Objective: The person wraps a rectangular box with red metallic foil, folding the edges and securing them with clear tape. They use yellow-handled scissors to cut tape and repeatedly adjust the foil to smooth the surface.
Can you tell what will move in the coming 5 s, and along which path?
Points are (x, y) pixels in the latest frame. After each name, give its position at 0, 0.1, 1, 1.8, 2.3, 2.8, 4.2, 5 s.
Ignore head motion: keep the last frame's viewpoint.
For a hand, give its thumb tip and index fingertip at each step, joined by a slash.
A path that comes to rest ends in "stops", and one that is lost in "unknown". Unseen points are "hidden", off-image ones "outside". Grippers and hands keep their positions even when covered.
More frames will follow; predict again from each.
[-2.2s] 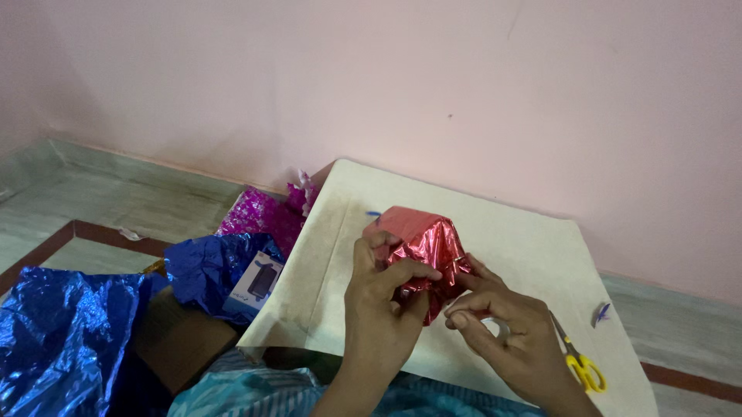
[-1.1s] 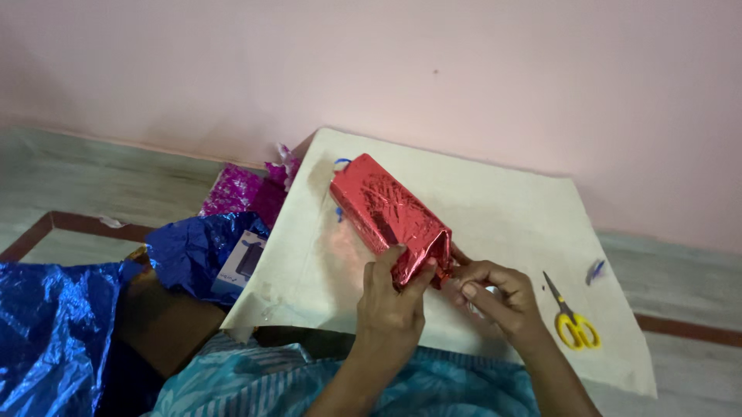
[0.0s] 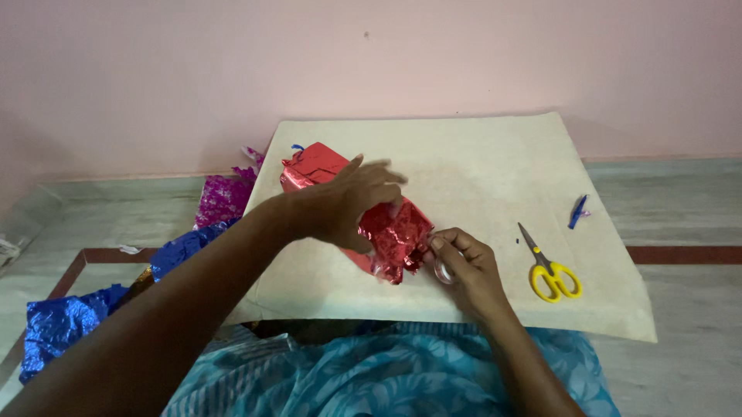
box wrapped in red metallic foil: (354, 211) (360, 209) (390, 259) (369, 262) (364, 254) stops
yellow-handled scissors: (545, 266) (545, 266) (545, 266) (545, 266) (545, 266) (545, 266) (545, 266) (572, 267)
small roll of clear tape: (444, 270) (457, 267) (500, 248) (478, 265) (542, 298) (535, 323) (535, 312) (522, 316)
left hand: (369, 251)/(393, 212) (377, 249)/(394, 206) (357, 250)/(359, 221) (340, 188)/(330, 186) (523, 347)/(517, 337) (551, 329)/(540, 322) (508, 251)/(503, 252) (510, 254)/(504, 253)
right hand: (440, 243)/(431, 246) (453, 239)/(442, 241) (509, 214)/(483, 212) (453, 260)/(444, 239) (519, 299)/(505, 251) (565, 356)/(549, 311) (517, 320)/(548, 302) (584, 289)/(600, 280)

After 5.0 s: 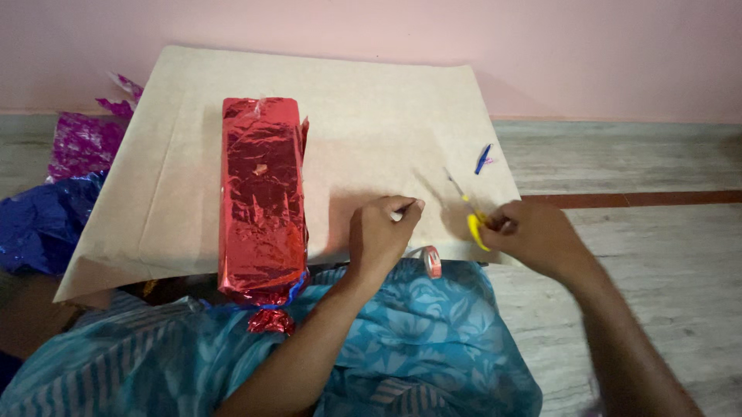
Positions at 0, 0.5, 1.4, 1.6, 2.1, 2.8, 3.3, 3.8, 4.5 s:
box wrapped in red metallic foil: (263, 199) (263, 199) (263, 199) (263, 199) (263, 199) (263, 199) (263, 199) (263, 199) (382, 220)
yellow-handled scissors: (473, 215) (496, 249) (468, 242) (466, 240) (475, 228) (473, 207) (489, 200) stops
strip of clear tape: (423, 228) (422, 225) (420, 219) (419, 219) (413, 210) (445, 226) (441, 218) hidden hidden
left hand: (421, 203)/(415, 202) (419, 203)/(414, 205) (417, 199)/(412, 204) (416, 200)/(411, 204) (409, 195)/(407, 195) (433, 212)/(435, 217) (432, 226)/(430, 217) (244, 120)/(214, 117) (359, 197)/(348, 162)
right hand: (481, 235)/(494, 227) (507, 272)/(498, 258) (483, 263)/(484, 238) (480, 258)/(482, 238) (487, 247)/(492, 226) (482, 205)/(472, 189) (455, 221)/(447, 217) (398, 144)/(391, 155) (435, 221)/(430, 222)

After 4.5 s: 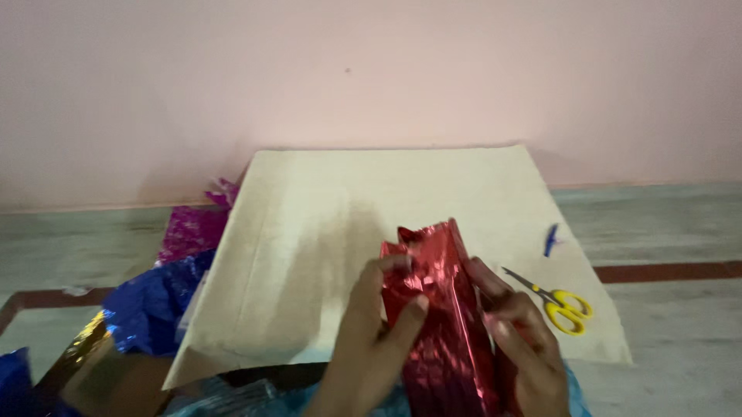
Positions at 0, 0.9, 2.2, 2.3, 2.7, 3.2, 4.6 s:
box wrapped in red metallic foil: (446, 330) (470, 339) (425, 318) (429, 319) (426, 324) (426, 322) (433, 328)
left hand: (420, 301)/(406, 263) (458, 295)/(428, 252) (442, 296)/(412, 277) (441, 298)/(425, 278) (435, 293)/(431, 277) (432, 295)/(426, 281) (454, 305)/(448, 291)
right hand: (497, 320)/(492, 322) (516, 309)/(512, 307) (467, 268)/(472, 277) (468, 261)/(474, 275) (482, 233)/(473, 246) (499, 268)/(487, 268) (467, 261)/(469, 289)

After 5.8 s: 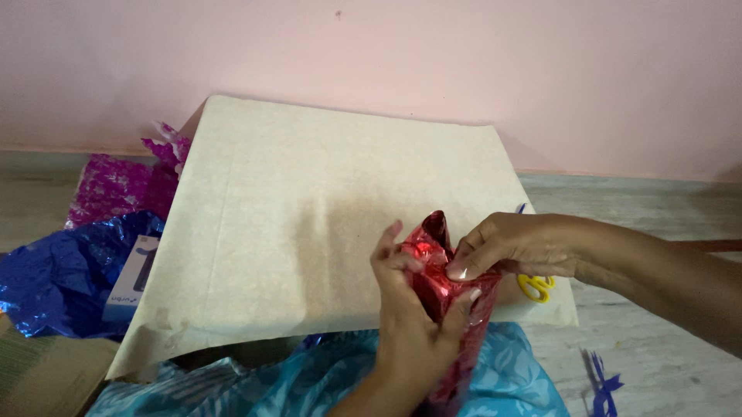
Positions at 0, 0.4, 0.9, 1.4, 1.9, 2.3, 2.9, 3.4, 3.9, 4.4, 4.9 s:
box wrapped in red metallic foil: (456, 315) (450, 313) (453, 308) (452, 306) (435, 311) (418, 304) (420, 304) (429, 306) (426, 310) (416, 308) (412, 310)
left hand: (468, 291)/(409, 237) (466, 288)/(440, 266) (473, 297)/(445, 278) (479, 302)/(448, 282) (432, 271)/(407, 262) (409, 262)/(394, 253) (417, 270)/(401, 257) (425, 275)/(408, 265) (420, 275)/(405, 266) (404, 262)/(379, 232) (398, 263)/(381, 235)
right hand: (457, 277)/(455, 279) (460, 268)/(458, 273) (468, 270)/(449, 233) (493, 262)/(458, 213) (463, 293)/(445, 248) (443, 242)/(432, 256) (435, 250)/(436, 217) (441, 231)/(421, 223) (433, 246)/(418, 244) (421, 259)/(404, 252) (418, 258)/(401, 248)

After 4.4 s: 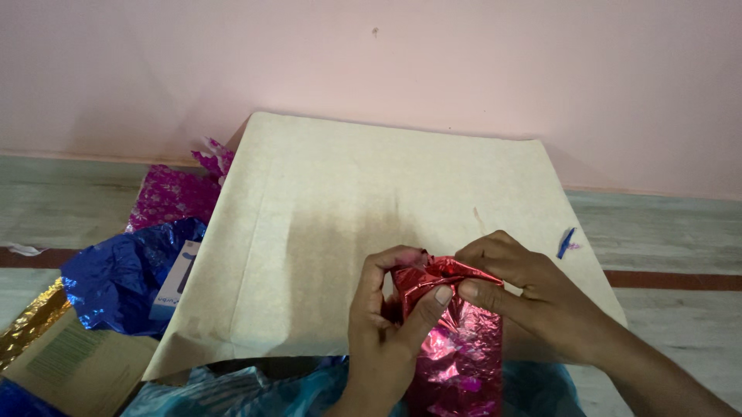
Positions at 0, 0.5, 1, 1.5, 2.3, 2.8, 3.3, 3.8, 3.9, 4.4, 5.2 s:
box wrapped in red metallic foil: (456, 339) (450, 341) (453, 343) (456, 346) (456, 355) (456, 358) (465, 355) (461, 362) (461, 362) (440, 362) (389, 297)
strip of clear tape: (479, 220) (470, 213) (473, 217) (468, 219) (471, 221) (472, 229) (520, 215) hidden hidden hidden hidden
left hand: (443, 292)/(418, 258) (438, 291)/(420, 259) (443, 290)/(410, 251) (446, 292)/(435, 283) (443, 296)/(443, 276) (439, 305)/(443, 290) (450, 330)/(456, 315) (444, 322)/(450, 308) (442, 317)/(449, 304) (419, 297)/(424, 292) (303, 232)/(320, 220)
right hand: (462, 287)/(444, 277) (459, 287)/(441, 273) (461, 285)/(443, 270) (462, 290)/(441, 269) (461, 291)/(455, 271) (464, 301)/(458, 282) (474, 326)/(476, 297) (472, 317)/(470, 276) (470, 315)/(472, 271) (540, 233)/(529, 200) (510, 267)/(502, 218)

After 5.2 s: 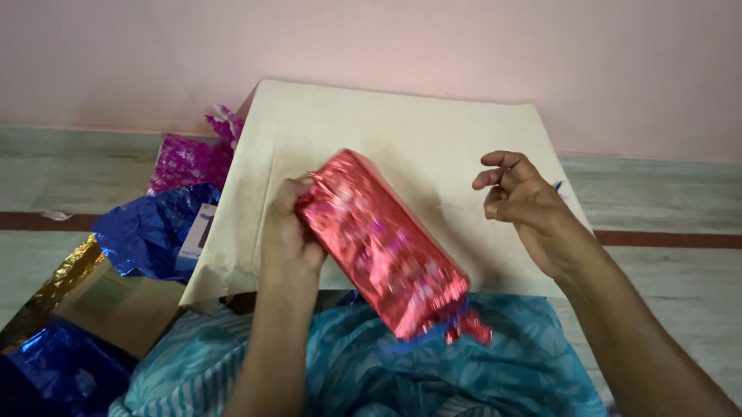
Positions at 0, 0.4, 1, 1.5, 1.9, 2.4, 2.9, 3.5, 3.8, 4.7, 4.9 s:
box wrapped in red metallic foil: (385, 243) (360, 214) (429, 165) (432, 161) (424, 178) (400, 173) stops
left hand: (305, 184)/(320, 174) (272, 183)/(291, 172) (340, 204)/(368, 193) (361, 205)/(365, 216) (429, 269)/(381, 200) (397, 231)/(393, 226) (389, 233)/(383, 229) (405, 241)/(380, 232) (413, 248)/(381, 230) (393, 231)/(386, 196) (382, 240)/(400, 200)
right hand: (494, 211)/(488, 167) (481, 221)/(486, 180) (414, 217)/(429, 186) (445, 168)/(451, 158) (446, 163)/(423, 168) (410, 157)/(406, 172) (415, 239)/(404, 203) (415, 219)/(412, 196) (415, 218)/(420, 209) (413, 203)/(427, 182) (416, 201)/(423, 181)

